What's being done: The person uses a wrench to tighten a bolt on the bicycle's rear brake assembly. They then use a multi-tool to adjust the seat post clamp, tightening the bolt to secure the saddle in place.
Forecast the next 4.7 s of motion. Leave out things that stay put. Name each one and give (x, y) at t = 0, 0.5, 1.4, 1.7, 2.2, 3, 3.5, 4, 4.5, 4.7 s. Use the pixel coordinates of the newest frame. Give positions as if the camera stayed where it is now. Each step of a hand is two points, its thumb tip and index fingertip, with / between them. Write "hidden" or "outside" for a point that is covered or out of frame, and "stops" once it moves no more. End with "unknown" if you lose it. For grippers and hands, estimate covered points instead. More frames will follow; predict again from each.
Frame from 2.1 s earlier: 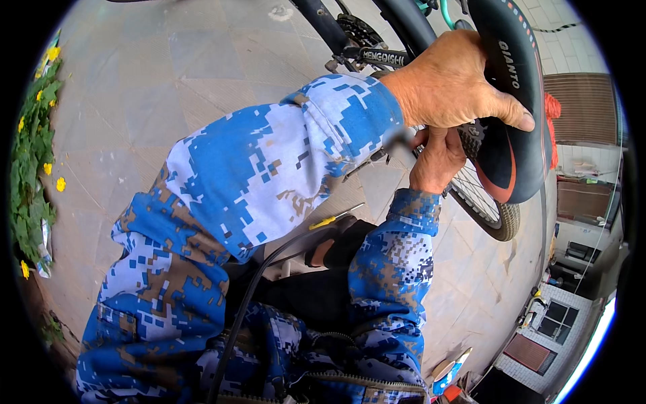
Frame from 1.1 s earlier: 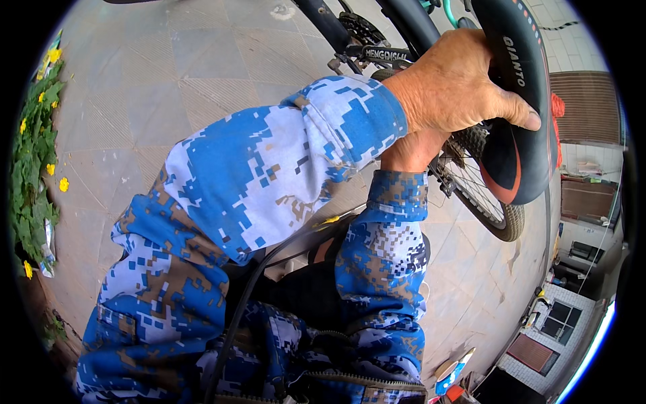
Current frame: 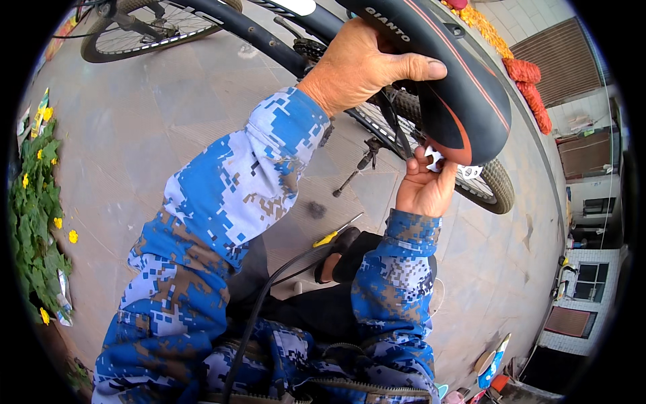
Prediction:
silver multi-hole wrench: (451, 166) (479, 157) (387, 146) (356, 152) (415, 146) (472, 155) (472, 151) (415, 165) (402, 130) (403, 130)
black and orange bicycle saddle: (446, 73) (448, 68) (412, 69) (422, 67) (415, 69) (425, 81) (418, 74) (443, 79) (427, 68) (420, 66)
left hand: (446, 82)/(435, 39) (440, 96)/(438, 37) (404, 69)/(398, 26) (396, 60)/(391, 10) (385, 50)/(376, 4) (374, 35)/outside (376, 31)/outside (415, 58)/(414, 17) (435, 84)/(447, 41) (429, 84)/(440, 35)
right hand: (456, 157)/(444, 147) (490, 142)/(481, 127) (379, 147)/(369, 140) (352, 156)/(337, 151) (426, 143)/(402, 130) (475, 160)/(469, 144) (477, 153)/(469, 138) (421, 168)/(406, 157) (399, 135)/(387, 125) (403, 130)/(393, 120)

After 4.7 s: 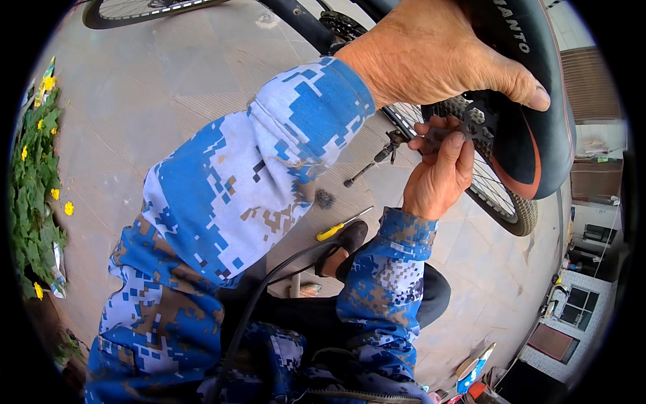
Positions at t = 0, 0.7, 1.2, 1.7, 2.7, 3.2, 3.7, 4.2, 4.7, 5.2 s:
silver multi-hole wrench: (457, 131) (467, 133) (463, 129) (471, 132) (463, 126) (460, 130) (456, 133) (453, 136) (457, 137) (470, 137)
black and orange bicycle saddle: (533, 81) (525, 81) (515, 82) (525, 87) (525, 80) (532, 80) (535, 83) (529, 84) (520, 90) (525, 92)
left hand: (549, 112)/(554, 54) (540, 115)/(548, 65) (531, 108)/(533, 78) (541, 117)/(543, 87) (557, 117)/(545, 81) (548, 119)/(547, 79) (542, 120)/(529, 73) (548, 123)/(556, 70) (535, 122)/(547, 79) (544, 115)/(546, 89)
right hand: (460, 132)/(447, 117) (470, 134)/(467, 121) (462, 127)/(458, 115) (462, 125)/(451, 112) (454, 112)/(429, 107) (429, 101)/(421, 80) (433, 100)/(418, 81) (436, 126)/(417, 120) (452, 126)/(441, 120) (457, 123)/(445, 120)

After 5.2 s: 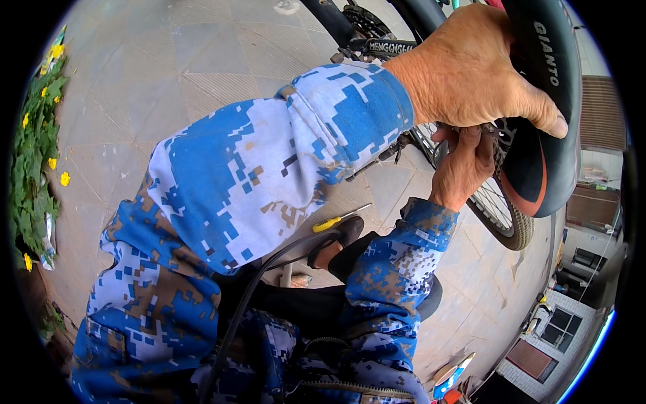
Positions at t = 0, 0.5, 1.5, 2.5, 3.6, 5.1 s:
silver multi-hole wrench: (482, 132) (487, 127) (485, 127) hidden (452, 116) (535, 222)
black and orange bicycle saddle: (550, 101) (552, 103) (551, 102) (562, 105) (536, 112) (536, 110)
left hand: (568, 127)/(569, 102) (569, 124)/(578, 94) (578, 120)/(582, 87) (582, 130)/(577, 96) (548, 130)/(552, 88) (544, 122)/(550, 73)
right hand: (472, 116)/(459, 111) (478, 112)/(465, 115) (472, 109)/(449, 101) (446, 87)/(430, 68) (440, 102)/(426, 105) (552, 227)/(542, 192)

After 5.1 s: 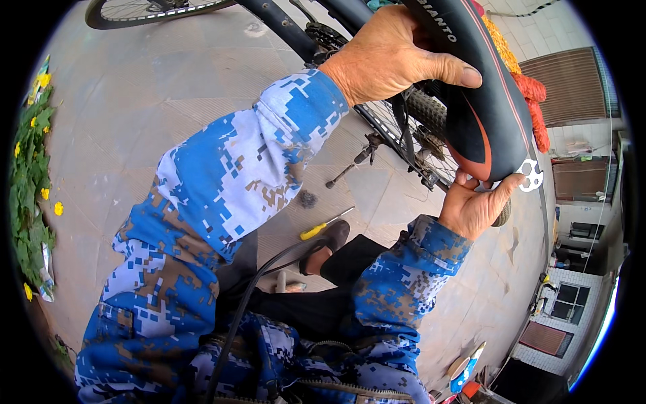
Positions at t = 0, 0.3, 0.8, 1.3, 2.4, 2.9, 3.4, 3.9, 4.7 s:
silver multi-hole wrench: (509, 181) (521, 174) (519, 176) (516, 172) (415, 118) (414, 105) (425, 97) (435, 97) (440, 183)
black and orange bicycle saddle: (480, 79) (487, 79) (486, 81) (480, 82) (480, 73) (486, 74) (488, 71) (496, 75) (486, 76)
left hand: (478, 79)/(481, 42) (481, 84)/(488, 45) (482, 90)/(488, 53) (478, 88)/(485, 44) (483, 94)/(489, 50) (489, 92)/(495, 48) (495, 88)/(498, 50) (491, 103)/(490, 62) (476, 95)/(488, 51)
right hand: (525, 180)/(510, 154) (532, 172)/(513, 150) (529, 174)/(513, 152) (531, 175)/(514, 148) (424, 119)/(407, 105) (421, 98)/(404, 88) (425, 87)/(401, 73) (424, 83)/(399, 69) (450, 177)/(442, 168)

